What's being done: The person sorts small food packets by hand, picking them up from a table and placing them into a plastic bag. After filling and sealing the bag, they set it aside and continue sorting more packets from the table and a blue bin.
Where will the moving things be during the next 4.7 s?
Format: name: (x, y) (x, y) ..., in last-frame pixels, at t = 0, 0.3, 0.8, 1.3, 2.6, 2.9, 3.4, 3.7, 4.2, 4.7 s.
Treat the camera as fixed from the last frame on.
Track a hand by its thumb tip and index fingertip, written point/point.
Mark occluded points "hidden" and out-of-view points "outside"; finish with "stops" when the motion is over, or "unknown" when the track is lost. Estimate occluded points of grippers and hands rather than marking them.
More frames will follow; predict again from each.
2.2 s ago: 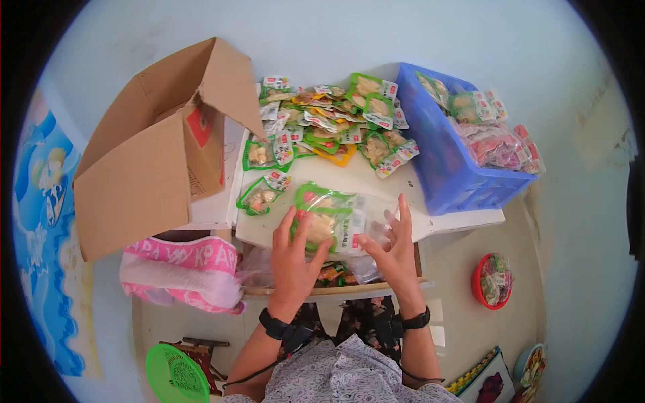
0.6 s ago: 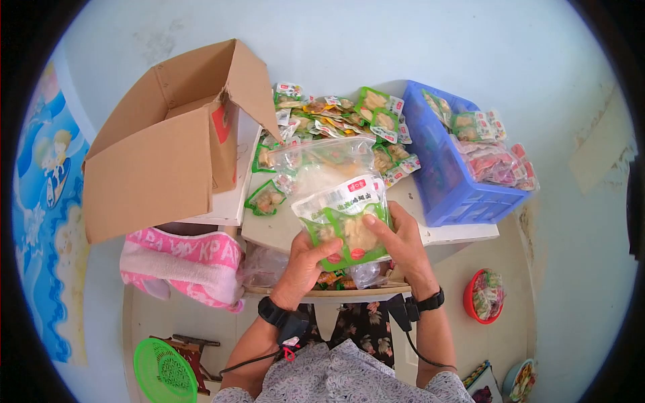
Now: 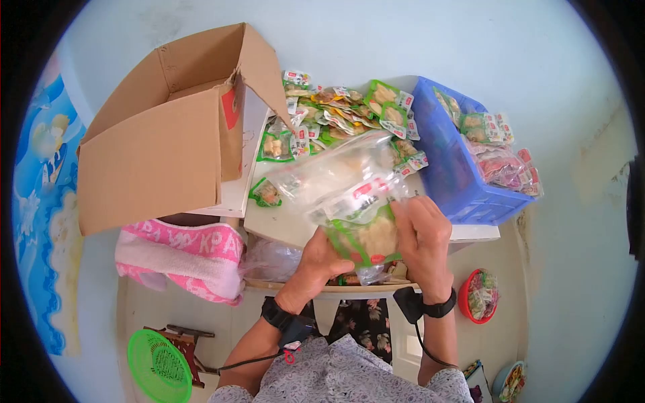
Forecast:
clear zip bag of green snack packets: (348, 201) (352, 199) (351, 202) (356, 182) (355, 209) (343, 218) (367, 216) (371, 201) (374, 196) (377, 197)
left hand: (351, 264)/(350, 221) (353, 259)/(350, 219) (359, 247)/(354, 214) (360, 219)/(350, 200) (360, 236)/(345, 190) (350, 236)/(342, 215) (362, 223)/(357, 185) (351, 182)/(358, 167) (345, 149)/(356, 140) (340, 152)/(352, 133)
right hand: (396, 214)/(412, 226) (397, 208)/(408, 217) (390, 200)/(378, 208) (402, 218)/(403, 202) (375, 237)/(412, 196) (371, 242)/(389, 201) (402, 207)/(397, 204) (417, 187)/(410, 186) (432, 181)/(429, 179) (440, 177)/(444, 182)

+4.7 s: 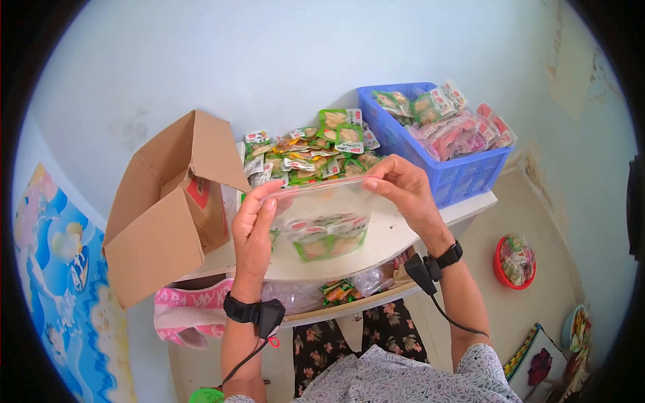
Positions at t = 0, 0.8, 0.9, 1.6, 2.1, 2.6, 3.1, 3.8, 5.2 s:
clear zip bag of green snack packets: (324, 220) (329, 223) (329, 219) (339, 234) (331, 238) (332, 235) (415, 88) (420, 113) (420, 113)
left hand: (272, 199)/(280, 180) (298, 219)/(286, 192) (297, 217)/(284, 192) (326, 251)/(325, 214) (321, 251)/(308, 216) (328, 264)/(309, 226) (324, 262)/(303, 222) (320, 256)/(304, 222) (337, 294)/(312, 264)
right hand: (367, 182)/(374, 184) (353, 205)/(347, 215) (354, 199)/(350, 214) (358, 210)/(367, 217) (354, 242)/(351, 226) (357, 217)/(361, 216) (447, 75)/(452, 95) (438, 99)/(446, 98) (411, 271)/(406, 270)

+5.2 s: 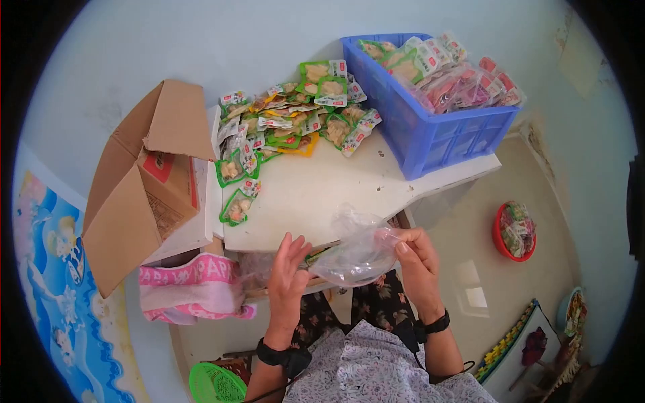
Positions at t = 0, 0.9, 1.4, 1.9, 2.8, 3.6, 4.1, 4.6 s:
clear zip bag: (355, 252) (341, 270) (330, 261) (316, 273) (339, 256) (195, 227) (278, 214) (283, 213)
left hand: (309, 270)/(285, 234) (325, 273)/(308, 237) (273, 249)/(278, 237) (273, 254)/(276, 236) (310, 269)/(294, 244) (193, 253)/(166, 227) (327, 216)/(300, 185) (327, 229)/(310, 200)
right hand: (398, 245)/(392, 243) (359, 262)/(357, 244) (403, 264)/(403, 261) (377, 268)/(370, 251) (420, 222)/(410, 222) (404, 221)/(396, 218) (375, 213)/(375, 208) (374, 157)/(378, 129)

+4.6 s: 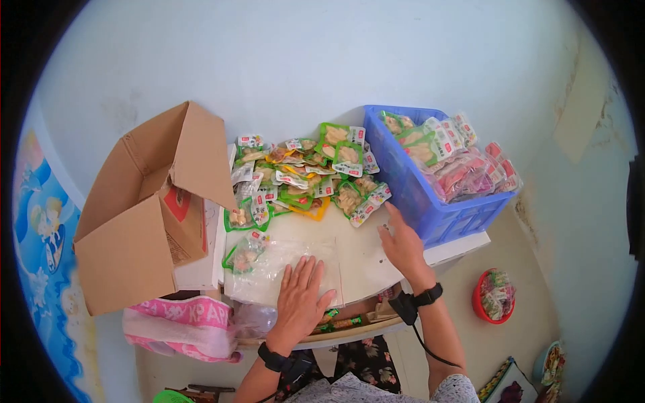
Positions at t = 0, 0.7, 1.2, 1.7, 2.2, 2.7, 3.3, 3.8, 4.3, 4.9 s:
clear zip bag: (287, 270) (285, 275) (285, 275) (285, 275) (280, 274) (289, 274) (323, 285) (310, 278) (306, 273) (298, 272)
green snack packet: (352, 203) (347, 213) (358, 253) (358, 254) (358, 252) (387, 274) (369, 288) (326, 272) (304, 262) (303, 263)
green snack packet: (372, 188) (369, 194) (388, 231) stops
left hand: (332, 294)/(319, 264) (330, 295)/(320, 268) (326, 302)/(319, 274) (348, 291)/(332, 283) (324, 289)/(322, 288) (335, 293)/(328, 292) (366, 310)/(363, 306) (356, 306)/(356, 300) (343, 300)/(342, 295) (337, 296)/(334, 294)
right hand: (383, 231)/(390, 206) (366, 212)/(370, 207) (396, 262)/(405, 247) (386, 259)/(394, 246) (374, 278)/(370, 263) (416, 276)/(411, 276) (397, 287)/(393, 291) (355, 283)/(357, 268) (349, 281)/(344, 269) (393, 253)/(390, 236)

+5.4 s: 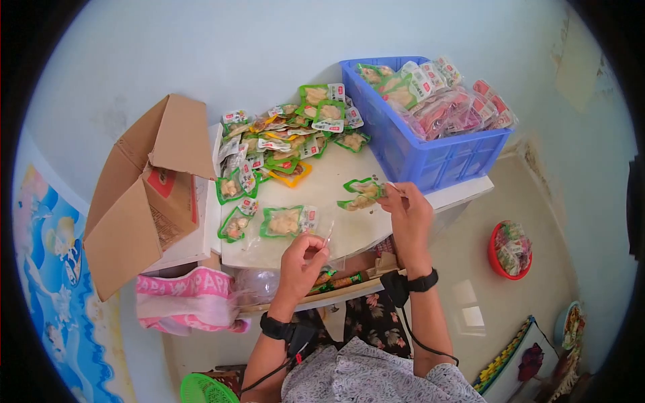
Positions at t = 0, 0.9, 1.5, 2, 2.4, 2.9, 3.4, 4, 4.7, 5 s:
clear zip bag: (290, 234) (290, 234) (296, 238) (287, 239) (289, 237) (292, 236) (302, 237) (303, 239) (312, 231) (313, 231)
green snack packet: (365, 199) (364, 237) (294, 252) (276, 254) (270, 251) (270, 252) (287, 255) (288, 258) hidden hidden
green snack packet: (367, 186) (365, 214) (365, 214) (365, 214) (362, 217) (370, 222) (399, 217) (319, 222) (290, 215) (293, 216)
left hand: (326, 250)/(321, 249) (322, 251)/(319, 248) (335, 261)/(332, 255) (325, 257)/(322, 252) (323, 256)/(320, 251) (324, 255)/(320, 251) (348, 241)/(344, 237) (348, 242)/(345, 236) (296, 243)/(293, 233) (245, 231)/(235, 212)
right hand: (391, 190)/(388, 186) (399, 235)/(389, 241) (326, 261)/(317, 255) (317, 255)/(316, 247) (366, 214)/(374, 193) (373, 218)/(381, 200) (415, 219)/(414, 222) (335, 236)/(331, 229) (341, 225)/(338, 218) (375, 236)/(370, 229)

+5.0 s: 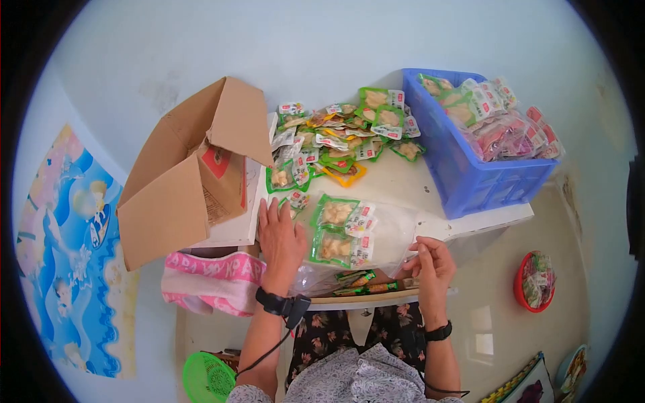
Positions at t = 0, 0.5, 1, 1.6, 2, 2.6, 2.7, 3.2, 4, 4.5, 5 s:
clear zip bag: (363, 234) (366, 235) (370, 239) (370, 238) (366, 237) (360, 236) (358, 237) (357, 237) (356, 233) (313, 203) (329, 215)
green snack packet: (292, 204) (325, 227) (430, 280) (420, 259) (376, 246) (354, 243) (347, 244) (346, 246) (353, 244) hidden hidden
left hand: (293, 224)/(286, 203) (321, 255)/(315, 234) (382, 290)/(376, 259) (395, 259)/(394, 254) (398, 261)/(397, 256) (311, 239)/(291, 221) (317, 241)/(299, 223) (335, 236)/(309, 217) (337, 247)/(342, 226) (335, 254)/(291, 222) (342, 245)/(313, 203)
right hand: (423, 247)/(419, 239) (431, 258)/(430, 246) (450, 280)/(445, 271) (440, 261)/(433, 252) (401, 249)/(393, 241) (377, 243)/(378, 250) (365, 245)/(367, 250) (364, 237)/(376, 240) (385, 235)/(408, 196) (333, 170)/(301, 123) (333, 188)/(296, 147)

